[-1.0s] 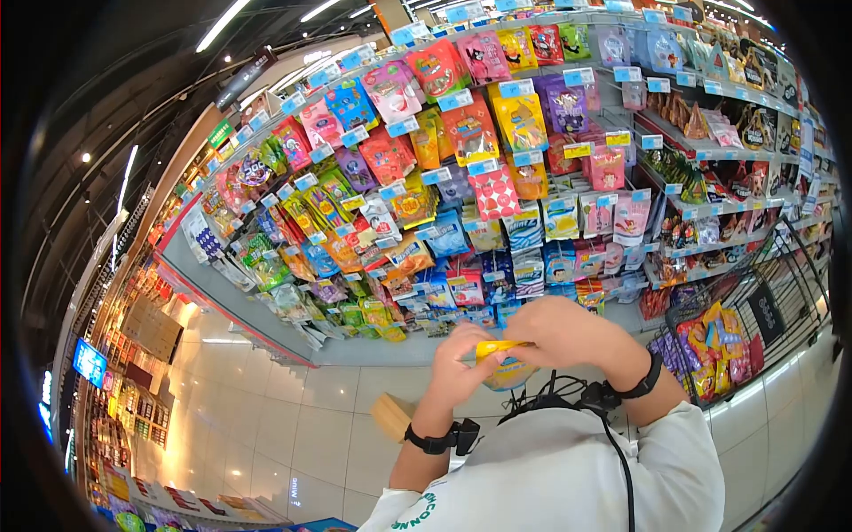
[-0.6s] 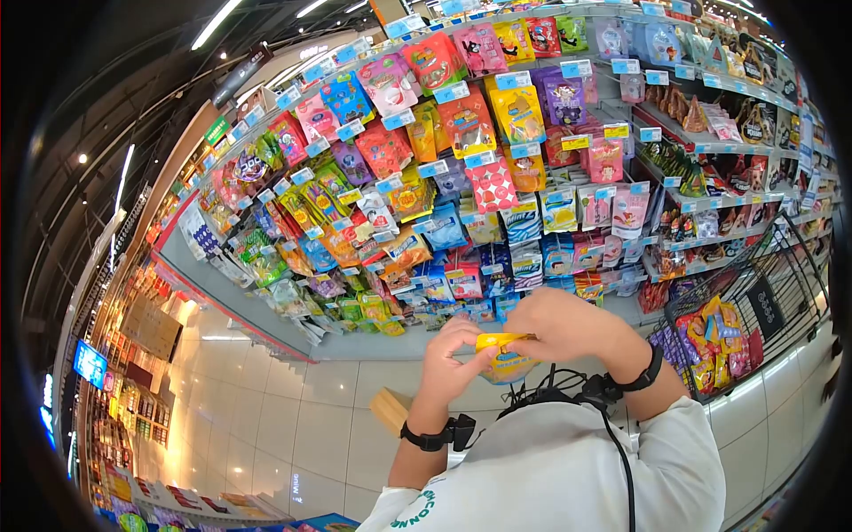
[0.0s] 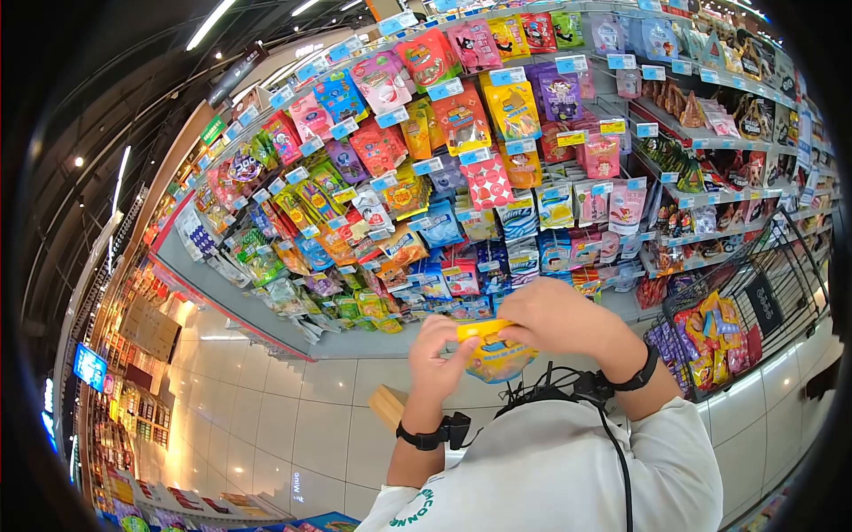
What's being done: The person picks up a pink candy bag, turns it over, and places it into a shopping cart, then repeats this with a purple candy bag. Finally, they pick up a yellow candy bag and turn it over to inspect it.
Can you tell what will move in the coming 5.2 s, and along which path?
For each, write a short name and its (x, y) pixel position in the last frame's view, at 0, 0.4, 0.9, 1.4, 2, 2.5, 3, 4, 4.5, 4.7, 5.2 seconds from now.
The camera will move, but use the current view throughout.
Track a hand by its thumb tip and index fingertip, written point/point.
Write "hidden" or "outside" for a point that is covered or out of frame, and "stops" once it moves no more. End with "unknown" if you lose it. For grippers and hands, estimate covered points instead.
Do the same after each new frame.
yellow and blue candy bag: (497, 351) (490, 347) (440, 321) (485, 274) (553, 203) (535, 141) (530, 135) (553, 130) (550, 141) (547, 138) (539, 142)
left hand: (475, 339)/(470, 335) (479, 340)/(472, 335) (420, 323)/(414, 317) (454, 255)/(457, 252) (544, 278)/(537, 236) (550, 201)/(552, 170) (549, 176)/(548, 153) (565, 163)/(574, 148) (566, 167)/(574, 154) (563, 166)/(571, 153) (559, 163)/(564, 149)
right hand: (509, 337)/(515, 324) (513, 334)/(512, 321) (551, 280)/(555, 277) (505, 310)/(490, 297) (563, 215)/(542, 220) (542, 151)/(518, 155) (540, 143)/(519, 146) (558, 131)/(531, 132) (538, 153)/(522, 154) (534, 147)/(519, 150) (514, 158)/(517, 161)

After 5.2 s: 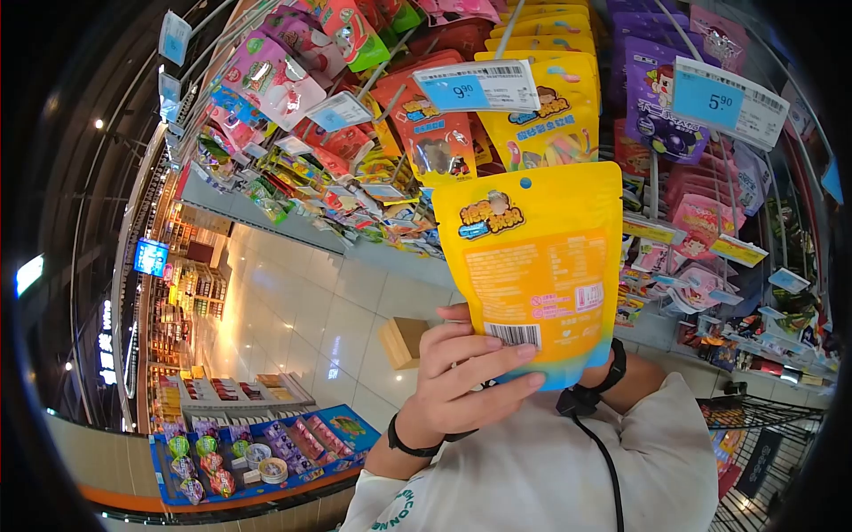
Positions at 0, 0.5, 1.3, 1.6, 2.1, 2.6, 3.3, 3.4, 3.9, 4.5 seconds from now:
yellow and blue candy bag: (535, 274) (534, 272) (490, 262) (485, 226) (514, 197) (536, 150) (546, 139) (549, 134) (550, 130) (553, 124)
left hand: (515, 385)/(533, 379) (514, 380)/(534, 376) (506, 327)/(508, 302) (497, 306)/(501, 286) (510, 267)/(517, 258) (520, 227)/(510, 209) (507, 205)/(485, 194) (509, 195)/(485, 185) (546, 173)/(530, 183) (550, 167)/(533, 175)
right hand: (466, 293)/(452, 324) (467, 297)/(451, 322) (554, 283)/(551, 268) (565, 267)/(564, 262) (579, 250)/(579, 250) (601, 261)/(609, 205) (590, 254)/(588, 195) (591, 241)/(588, 183) (580, 250)/(583, 203) (579, 233)/(587, 185)

